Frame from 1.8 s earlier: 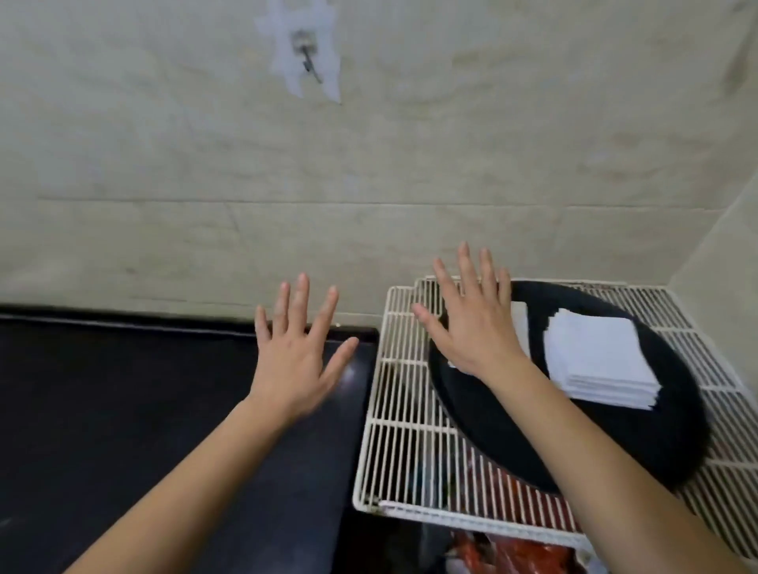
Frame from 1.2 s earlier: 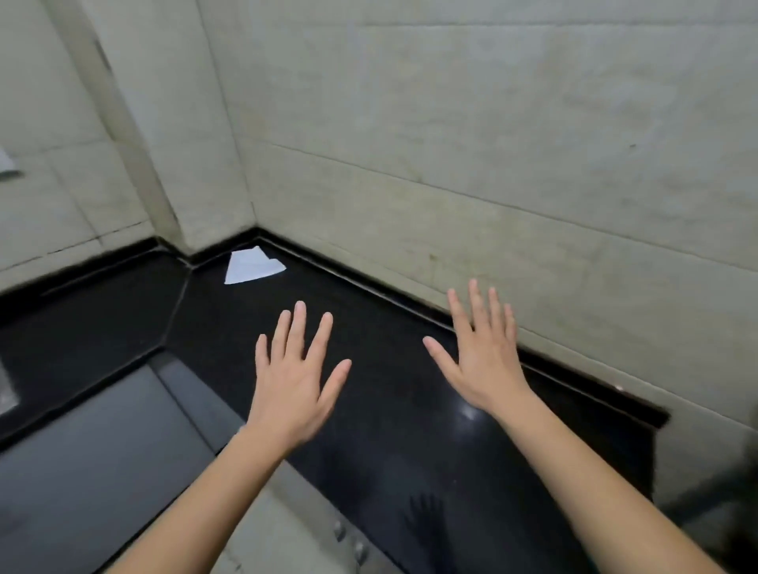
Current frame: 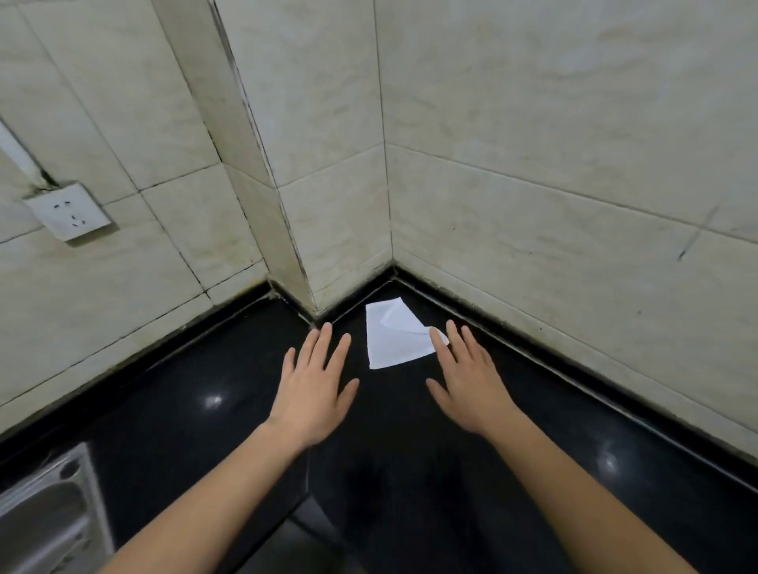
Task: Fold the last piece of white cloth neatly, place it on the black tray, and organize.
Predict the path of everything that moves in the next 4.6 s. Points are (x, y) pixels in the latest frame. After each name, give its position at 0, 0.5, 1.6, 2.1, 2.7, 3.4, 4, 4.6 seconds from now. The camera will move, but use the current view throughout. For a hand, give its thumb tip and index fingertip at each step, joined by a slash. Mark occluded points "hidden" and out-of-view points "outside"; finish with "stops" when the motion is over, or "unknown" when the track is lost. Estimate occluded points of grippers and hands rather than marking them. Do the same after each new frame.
white cloth: (399, 334) (398, 332) (366, 358) (377, 341) (367, 457) (377, 439) (376, 437) (369, 439)
left hand: (357, 375)/(344, 330) (380, 365)/(382, 350) (316, 319)/(313, 319) (310, 308)/(317, 307) (292, 490)/(301, 493) (323, 402)/(327, 396) (326, 396)/(327, 392) (334, 420)/(338, 395)
right hand: (428, 374)/(437, 324) (412, 369)/(419, 336) (401, 322)/(398, 325) (416, 315)/(411, 314) (401, 511)/(401, 513) (416, 411)/(417, 412) (414, 400)/(426, 400) (385, 412)/(400, 391)

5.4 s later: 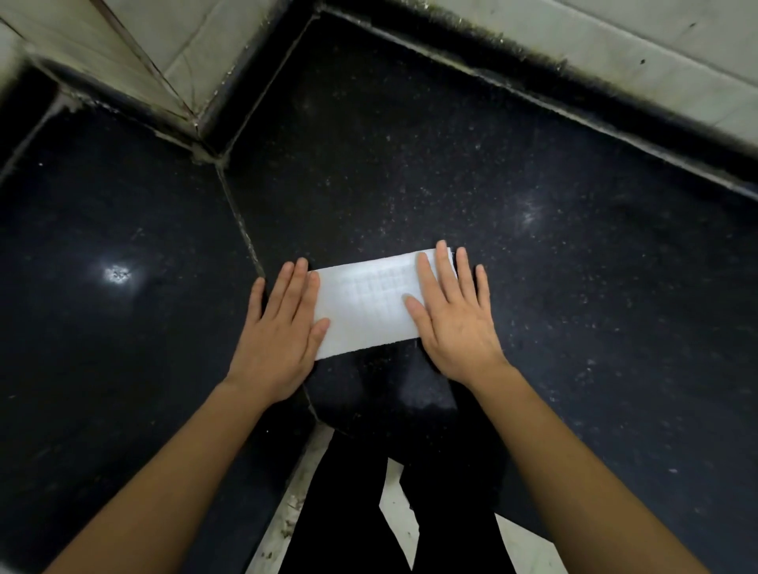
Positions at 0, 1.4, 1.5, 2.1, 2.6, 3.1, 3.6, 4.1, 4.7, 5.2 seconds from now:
white cloth: (370, 305) (383, 300) (377, 300) (330, 308) (324, 309) (330, 312) (332, 310) (334, 311) (556, 274) outside
left hand: (322, 317)/(308, 272) (369, 310)/(359, 269) (366, 307)/(357, 263) (258, 318)/(245, 282) (259, 317)/(246, 280) (292, 331)/(283, 287) (305, 341)/(286, 289) (310, 346)/(287, 289) (474, 239)/(492, 267) outside
right hand: (413, 300)/(427, 258) (436, 270)/(443, 261) (422, 267)/(422, 255) (299, 307)/(302, 287) (298, 304)/(303, 286) (334, 312)/(348, 264) (369, 300)/(396, 270) (362, 292)/(373, 289) (616, 264)/(647, 210) outside

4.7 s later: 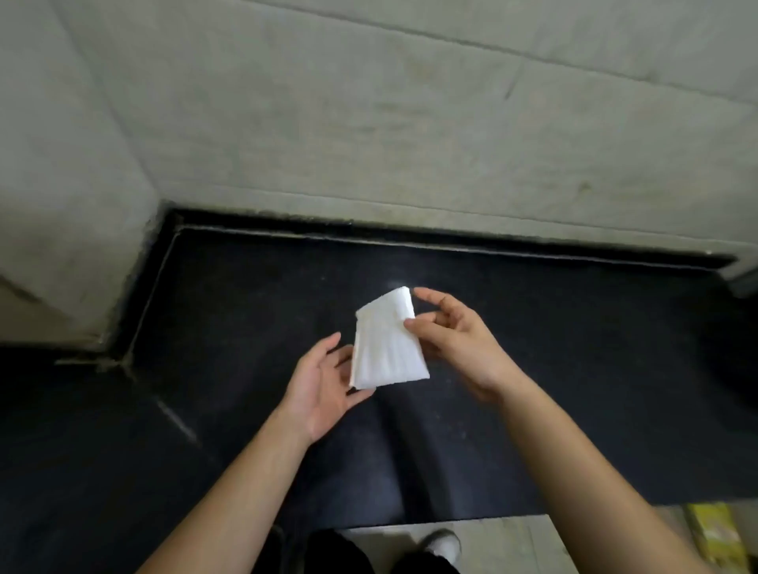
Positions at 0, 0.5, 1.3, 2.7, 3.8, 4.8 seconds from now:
white cloth: (387, 341) (654, 479) outside outside outside outside
left hand: (344, 338)/(365, 348) (664, 433)/(651, 447) outside outside outside outside
right hand: (407, 327)/(411, 297) (743, 495)/(688, 475) outside outside outside outside

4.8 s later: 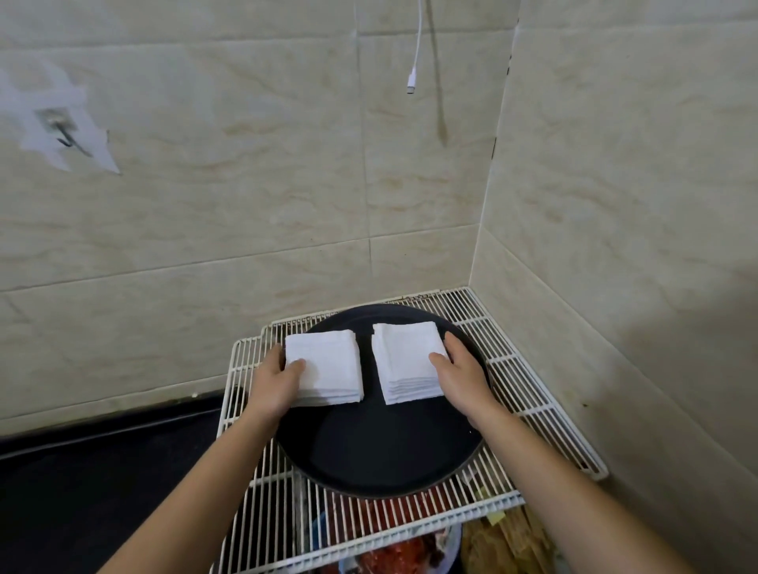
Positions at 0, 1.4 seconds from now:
left hand: (299, 367)/(298, 353) (367, 315)/(364, 338)
right hand: (431, 352)/(440, 332) (368, 402)/(347, 400)

